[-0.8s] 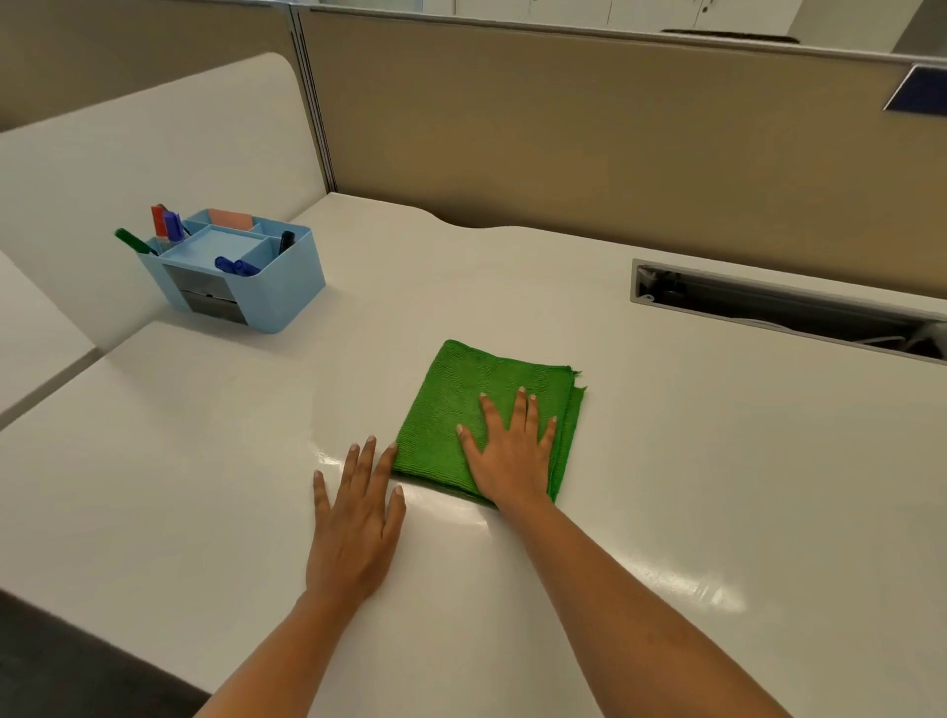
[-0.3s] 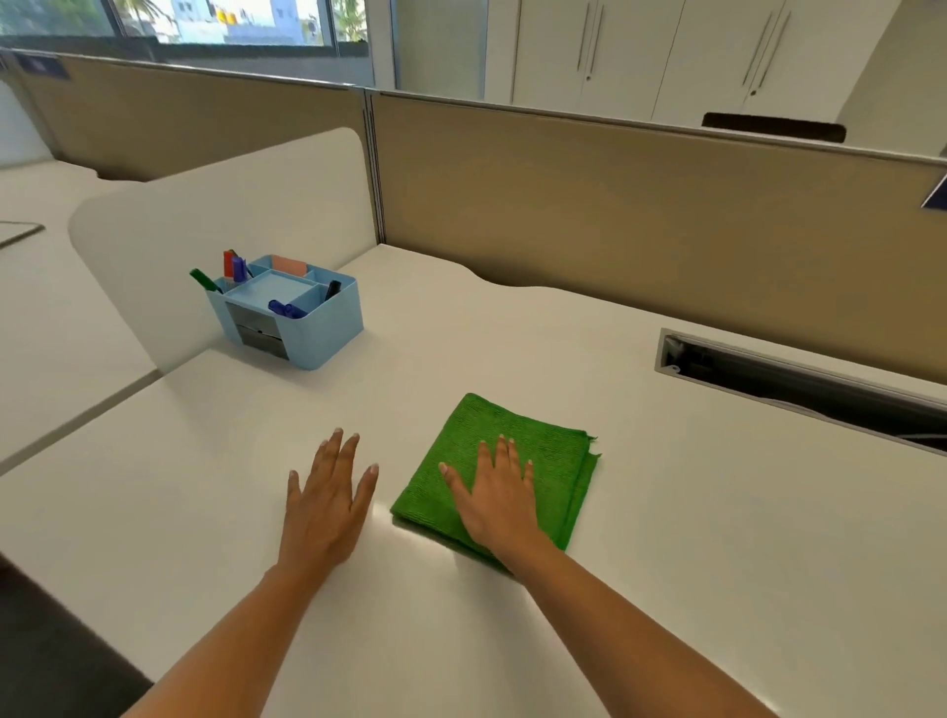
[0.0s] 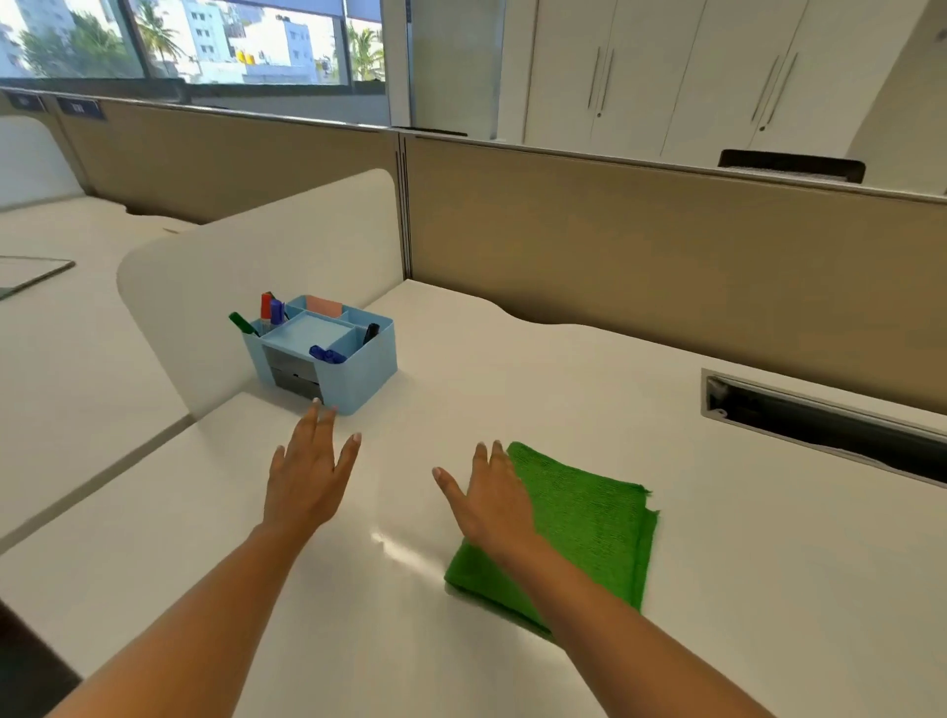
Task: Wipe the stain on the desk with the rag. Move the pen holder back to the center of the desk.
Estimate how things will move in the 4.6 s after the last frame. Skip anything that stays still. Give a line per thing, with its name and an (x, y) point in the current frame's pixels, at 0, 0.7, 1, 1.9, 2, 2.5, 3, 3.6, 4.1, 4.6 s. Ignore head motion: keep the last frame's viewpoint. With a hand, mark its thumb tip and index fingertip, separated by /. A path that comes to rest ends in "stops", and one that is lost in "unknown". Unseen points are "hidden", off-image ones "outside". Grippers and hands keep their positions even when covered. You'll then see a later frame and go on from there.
light blue pen holder: (321, 352) (308, 345) (312, 345) (337, 332) (358, 329) (500, 318) (590, 357) (604, 365) (612, 365) (619, 365)
left hand: (354, 433)/(329, 404) (265, 348)/(243, 344) (271, 336)/(247, 334) (303, 323)/(274, 317) (323, 319)/(294, 313) (471, 305)/(442, 297) (557, 345)/(533, 334) (556, 343)/(545, 340) (564, 347)/(555, 344) (572, 347)/(563, 346)
right hand: (437, 466)/(483, 439) (356, 344)/(384, 353) (351, 346)/(381, 350) (389, 340)/(404, 333) (411, 333)/(422, 329) (564, 324)/(558, 322) (656, 367)/(647, 361) (677, 371)/(671, 377) (690, 374)/(684, 375) (698, 373)/(693, 375)

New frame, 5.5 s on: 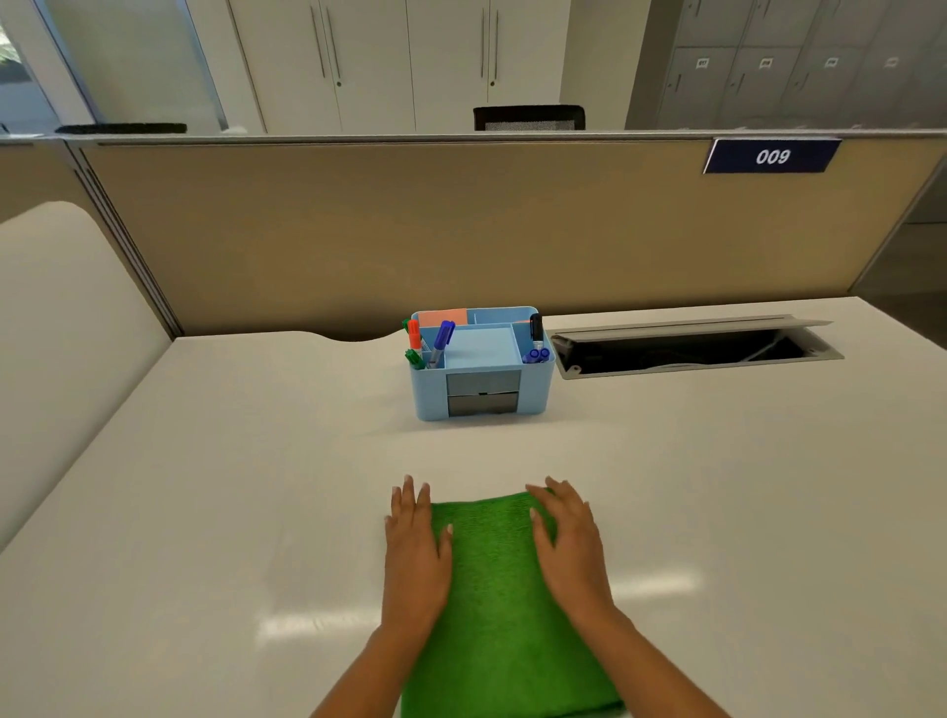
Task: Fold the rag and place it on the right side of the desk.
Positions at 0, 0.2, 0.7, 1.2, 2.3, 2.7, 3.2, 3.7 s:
green folded rag: (500, 604) (500, 604) (495, 607) (494, 609) (794, 441) (835, 416) (812, 420) (814, 421)
left hand: (444, 519)/(421, 476) (435, 559)/(409, 515) (413, 585)/(386, 555) (425, 576)/(405, 573) (740, 412)/(709, 411) (786, 396)/(768, 396) (761, 391)/(740, 371) (800, 411)/(764, 383)
right hand: (534, 508)/(528, 480) (553, 549)/(548, 515) (567, 582)/(570, 561) (563, 578)/(570, 565) (869, 420)/(874, 408) (898, 395)/(896, 389) (875, 396)/(874, 374) (809, 403)/(810, 382)

